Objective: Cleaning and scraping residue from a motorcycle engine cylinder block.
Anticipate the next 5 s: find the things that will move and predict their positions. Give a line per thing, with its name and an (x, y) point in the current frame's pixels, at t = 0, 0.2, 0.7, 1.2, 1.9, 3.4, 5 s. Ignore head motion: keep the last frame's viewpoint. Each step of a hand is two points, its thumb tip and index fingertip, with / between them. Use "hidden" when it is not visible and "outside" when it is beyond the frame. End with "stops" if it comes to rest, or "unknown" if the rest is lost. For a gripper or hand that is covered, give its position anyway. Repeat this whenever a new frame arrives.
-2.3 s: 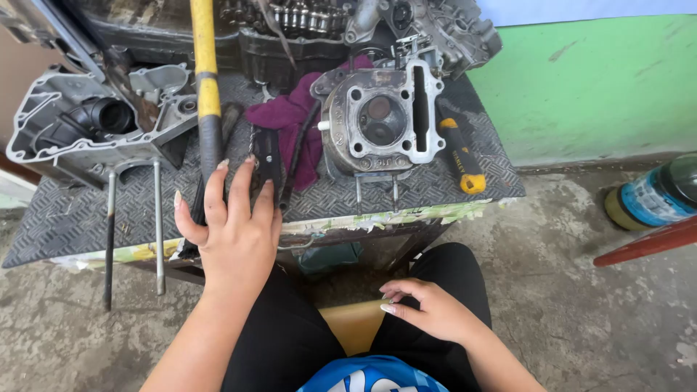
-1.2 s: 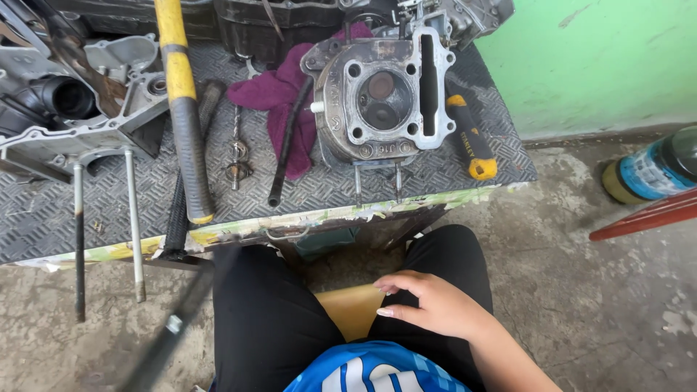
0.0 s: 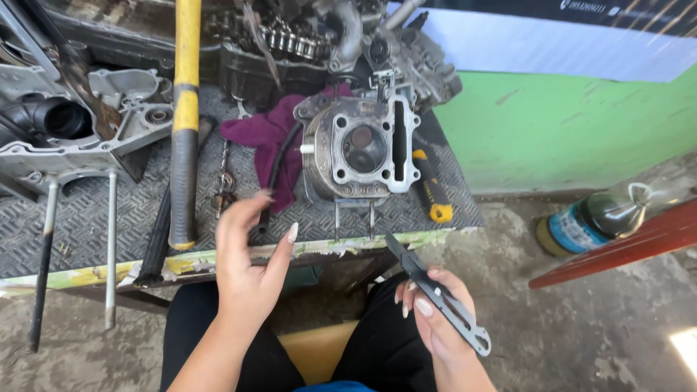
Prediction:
black utility knife: (436, 292) (462, 292) (480, 305) (463, 307) (455, 275) (401, 197) (406, 224)
purple cloth: (272, 142) (272, 142) (272, 142) (272, 142) (272, 142) (289, 87) hidden
finned metal cylinder head: (359, 148) (359, 148) (366, 155) (335, 157) (270, 168) (352, 168) (369, 187)
black rubber hose: (276, 172) (276, 172) (280, 184) (281, 218) (303, 226) stops
left hand: (288, 234)/(266, 199) (295, 258)/(262, 242) (272, 239)/(294, 215) (313, 268)/(307, 246) (227, 286)/(204, 248) (251, 94)/(246, 89) unknown
right hand: (422, 301)/(431, 273) (452, 302)/(457, 272) (478, 307)/(470, 287) (449, 314)/(461, 284) (448, 297)/(470, 256) (374, 197)/(399, 191) (371, 221)/(398, 215)

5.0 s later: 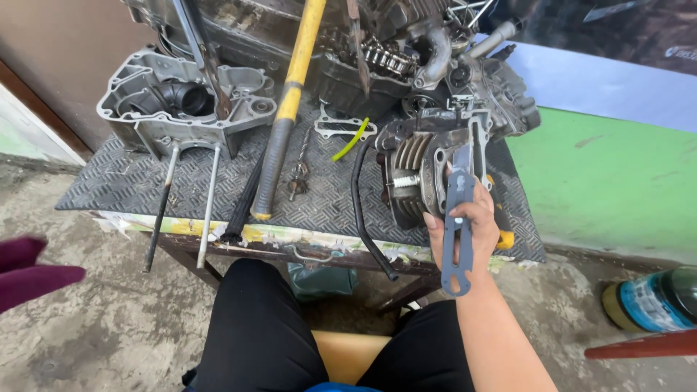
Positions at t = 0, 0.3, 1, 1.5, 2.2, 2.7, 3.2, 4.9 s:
black utility knife: (458, 221) (456, 220) (453, 218) (452, 218) (447, 220) (447, 222) (444, 212) (505, 235)
purple cloth: hidden (62, 303) (335, 213) (362, 232) (365, 234) (360, 257) (366, 260) hidden
finned metal cylinder head: (431, 176) (426, 175) (425, 165) (426, 171) (422, 173) (423, 175) (415, 169) (417, 156)
black rubber hose: (359, 218) (359, 218) (359, 218) (360, 157) (358, 156) (374, 264) (380, 259) hidden
right hand: (426, 212)/(453, 213) (425, 214)/(451, 211) (421, 212)/(447, 208) (422, 207)/(445, 206) (415, 212)/(441, 208) (416, 213)/(441, 210) (416, 202)/(439, 198) (505, 251)/(491, 213)

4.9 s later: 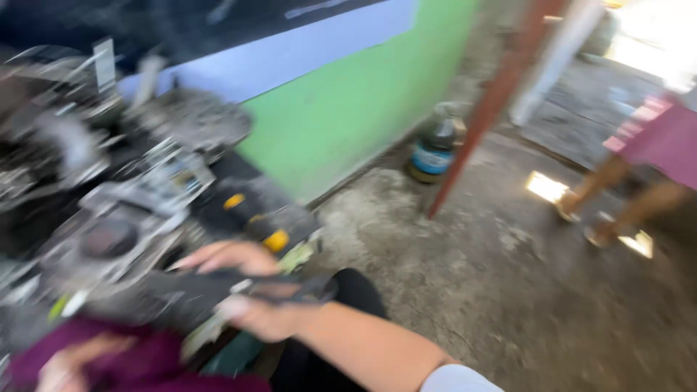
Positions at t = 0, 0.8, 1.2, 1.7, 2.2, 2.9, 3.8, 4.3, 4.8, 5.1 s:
black utility knife: (223, 290) (252, 306) (262, 298) (261, 303) (256, 311) (257, 309) (267, 270) (226, 217) (163, 203) (154, 200)
purple cloth: hidden outside (90, 386) (107, 369) (136, 355) (135, 354) (118, 377) (103, 389) (85, 390) (60, 384)
right hand: (225, 312)/(199, 278) (237, 307)/(246, 295) (236, 312)/(239, 287) (235, 308)/(232, 290) (235, 308)/(227, 293) (234, 304)/(227, 291) (234, 286)/(231, 267) (199, 239)/(213, 238) (164, 244)/(153, 239) (168, 251)/(147, 242)

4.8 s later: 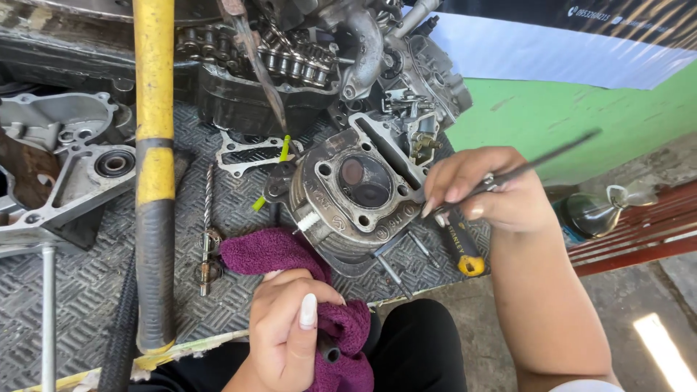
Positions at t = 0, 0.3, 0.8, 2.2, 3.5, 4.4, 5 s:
black utility knife: (499, 181) (478, 169) (457, 180) (439, 182) (502, 145) (516, 163) (525, 157)
purple cloth: (318, 305) (297, 284) (262, 254) (268, 256) (293, 262) (296, 278) (295, 279)
left hand: (306, 311)/(339, 304) (298, 304)/(331, 304) (290, 289)/(317, 300) (297, 291)/(331, 314) (317, 294)/(321, 304) (310, 316)/(300, 307) (303, 317)/(292, 310)
right hand: (463, 216)/(450, 203) (438, 219)/(437, 201) (439, 220)/(429, 202) (424, 223)/(422, 205) (491, 150)/(473, 162) (457, 187)/(458, 184) (462, 183)/(455, 180)

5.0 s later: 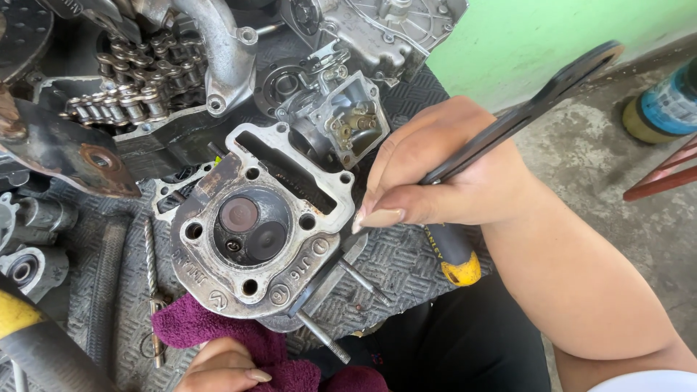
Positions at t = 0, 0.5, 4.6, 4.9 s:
black utility knife: (485, 139) (515, 126) (527, 233) (530, 251)
right hand: (373, 224)/(369, 213) (397, 190)/(395, 189) (411, 261)/(404, 232) (420, 270)/(402, 236)

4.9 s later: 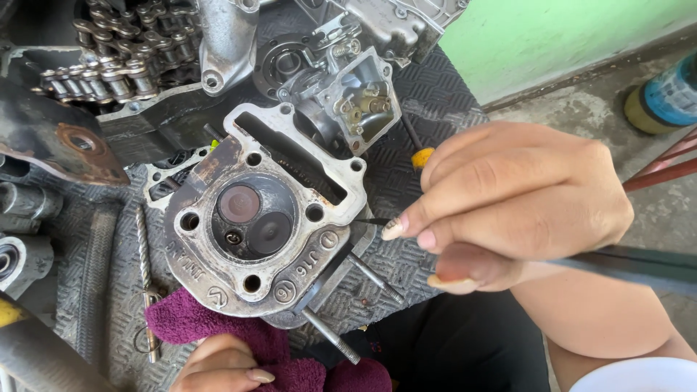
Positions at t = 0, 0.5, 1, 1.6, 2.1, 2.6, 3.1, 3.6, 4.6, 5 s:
black utility knife: (572, 259) (565, 248) (526, 154) (528, 258) (469, 235) (471, 218) (405, 271) (393, 203) (372, 254) (380, 263)
purple cloth: (253, 340) (253, 341) (265, 378) outside outside outside outside outside outside outside
left hand: outside/(255, 375) (264, 391)/(259, 375) outside/(253, 374) outside/(241, 383) outside outside outside outside outside outside
right hand: (441, 278)/(416, 234) (426, 248)/(408, 237) (402, 171)/(400, 189) (492, 208)/(444, 239) (444, 181)/(419, 225) (403, 221)/(428, 186) (344, 256)/(359, 276) (351, 215)/(369, 200) (336, 252)/(351, 247) (345, 257)/(361, 253)

